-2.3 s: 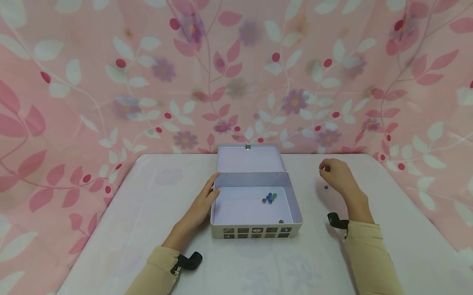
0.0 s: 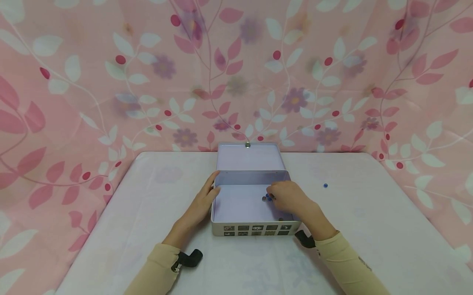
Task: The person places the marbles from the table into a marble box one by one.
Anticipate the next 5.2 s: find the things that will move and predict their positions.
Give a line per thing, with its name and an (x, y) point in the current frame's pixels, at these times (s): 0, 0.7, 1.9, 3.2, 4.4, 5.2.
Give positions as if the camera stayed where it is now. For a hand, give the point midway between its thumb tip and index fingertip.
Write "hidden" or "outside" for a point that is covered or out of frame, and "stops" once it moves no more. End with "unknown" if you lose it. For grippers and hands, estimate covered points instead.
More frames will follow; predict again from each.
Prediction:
blue glass marble: (325, 185) (325, 185) hidden hidden (291, 174) (272, 190)
right hand: (272, 199) (273, 190) (313, 174) (325, 185) (288, 177) (270, 194)

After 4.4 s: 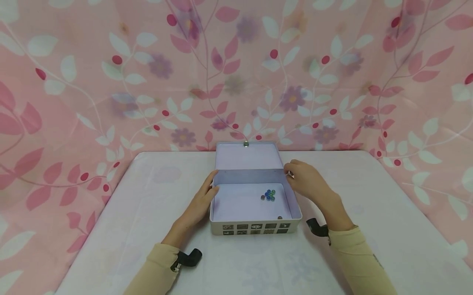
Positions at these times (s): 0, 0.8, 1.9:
blue glass marble: (289, 173) (270, 189) (261, 193)
right hand: (286, 176) (269, 193) (267, 196)

